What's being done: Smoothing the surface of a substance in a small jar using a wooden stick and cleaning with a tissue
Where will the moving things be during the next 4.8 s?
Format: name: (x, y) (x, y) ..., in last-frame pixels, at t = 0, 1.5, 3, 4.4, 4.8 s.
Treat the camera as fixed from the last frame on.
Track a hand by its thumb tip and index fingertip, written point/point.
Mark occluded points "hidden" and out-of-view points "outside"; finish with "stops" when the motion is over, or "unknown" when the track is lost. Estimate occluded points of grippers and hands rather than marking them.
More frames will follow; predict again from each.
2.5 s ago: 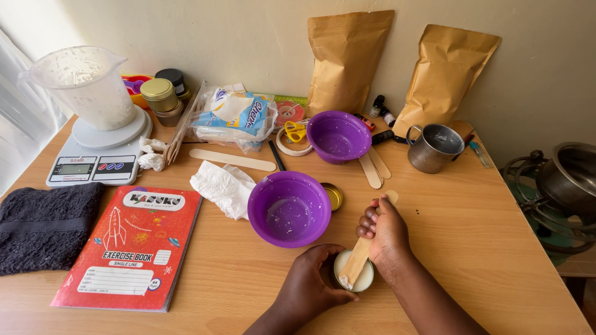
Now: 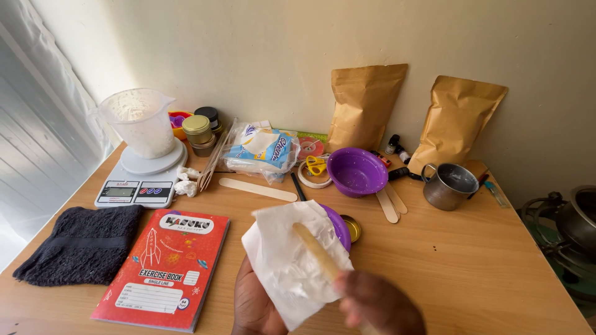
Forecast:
wide wooden stick: (331, 270) (445, 279) (415, 257) (409, 263) (407, 267)
right hand: (359, 316)/(350, 304) (479, 258)/(466, 257) (438, 219)/(423, 229) (424, 222)/(415, 235) (425, 227)/(416, 238)

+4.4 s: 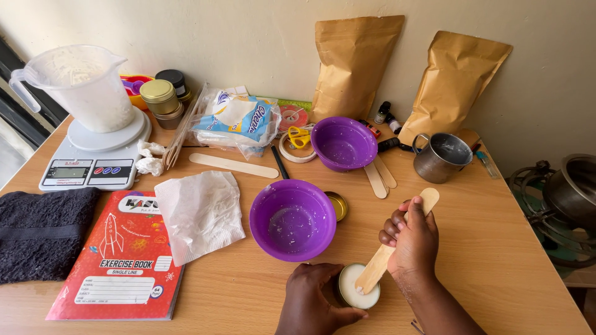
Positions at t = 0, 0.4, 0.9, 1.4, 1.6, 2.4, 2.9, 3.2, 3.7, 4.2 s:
wide wooden stick: (398, 241) (395, 244) (394, 250) (411, 226) (387, 215) (213, 252) (207, 269) (228, 277) (262, 249) (317, 259)
left hand: (367, 319)/(349, 270) (368, 319)/(350, 271) (367, 333)/(344, 266) (183, 222)/(163, 222) (188, 219)/(156, 220) (183, 220)/(187, 225) (185, 220)/(186, 225) (187, 217)/(189, 215) (191, 216)/(198, 219) (196, 220)/(184, 216)
right hand: (416, 196)/(406, 211) (416, 202)/(406, 214) (414, 208)/(408, 217) (451, 207)/(435, 205) (428, 204)/(410, 203) (224, 284)/(201, 257) (233, 304)/(194, 278) (238, 297)/(223, 277) (279, 262)/(284, 255) (331, 282)/(341, 269)

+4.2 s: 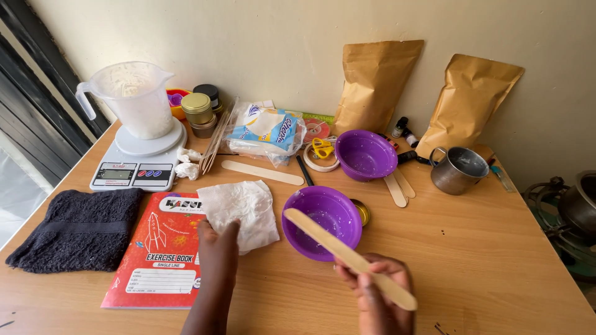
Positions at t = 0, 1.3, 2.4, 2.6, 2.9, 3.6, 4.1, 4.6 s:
wide wooden stick: (349, 259) (459, 260) (425, 229) (430, 231) (426, 231) (432, 235) (421, 239) (429, 236)
white paper tissue: (240, 214) (249, 182) (244, 179) stops
left hand: (234, 221)/(221, 218) (242, 186)/(240, 181) (392, 307)/(387, 267) (389, 317)/(387, 270) (393, 327)/(386, 278) stops
right hand: (364, 280)/(371, 269) (483, 279)/(479, 263) (446, 196)/(423, 208) (450, 199)/(430, 210) (447, 199)/(428, 210) (452, 199)/(433, 212) (439, 198)/(426, 211) (449, 199)/(435, 210)

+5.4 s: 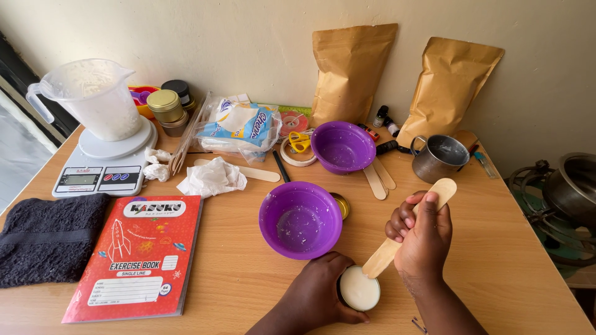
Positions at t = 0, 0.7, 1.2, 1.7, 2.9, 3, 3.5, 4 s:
wide wooden stick: (409, 229) (381, 239) (365, 249) (374, 213) stops
white paper tissue: (211, 178) (211, 178) (211, 178) (222, 176) (361, 274) (344, 253) (376, 322) (382, 323)
left hand: (366, 326)/(356, 272) (368, 326)/(359, 271) (314, 312)/(322, 289) (222, 179)/(213, 167) (356, 285)/(361, 259) (346, 269)/(354, 241) (394, 323)/(389, 311) (366, 179)/(374, 181)
right hand: (431, 193)/(414, 206) (394, 197)/(380, 205) (382, 212)/(368, 211) (423, 216)/(434, 201) (352, 193)/(338, 190) (353, 195)/(340, 193) (361, 198)/(349, 194) (381, 200)/(361, 192)

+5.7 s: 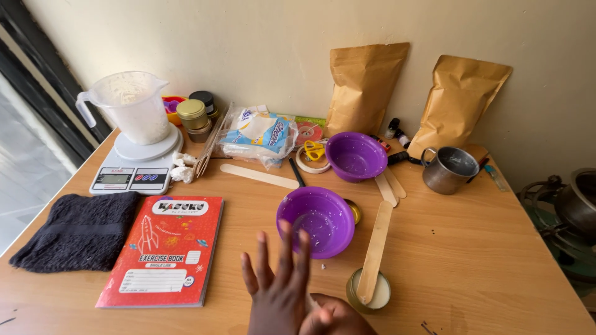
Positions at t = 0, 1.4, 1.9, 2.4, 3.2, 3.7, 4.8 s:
wide wooden stick: (375, 252) (375, 252) (375, 252) (375, 252) (376, 249) (407, 235) (402, 232)
white paper tissue: (312, 304) (347, 268) (305, 276) (294, 241) (245, 179) stops
left hand: (334, 297)/(307, 236) (330, 282)/(338, 258) (305, 291)/(305, 291) (281, 257)/(292, 249) (323, 260)/(318, 255) (381, 316)/(367, 275) (379, 315)/(364, 271)
right hand: (299, 306)/(279, 288) (381, 235)/(334, 212) (360, 218)/(309, 206) (363, 251)/(317, 238) (394, 211)/(383, 208) (426, 199)/(415, 186) (421, 192)/(414, 195)

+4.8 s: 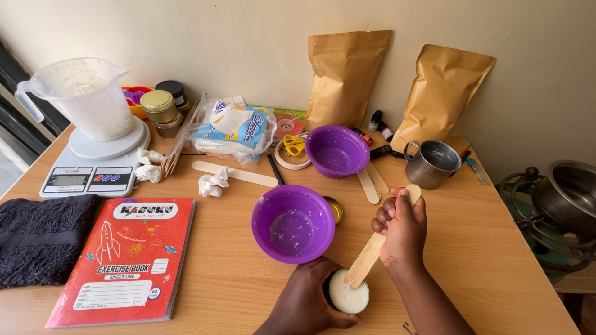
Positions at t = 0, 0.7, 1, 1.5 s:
wide wooden stick: (383, 236) (375, 243) (393, 237) (394, 240)
right hand: (402, 192)/(396, 195) (393, 202)/(387, 205) (414, 194)/(409, 197) (415, 193)/(406, 197)

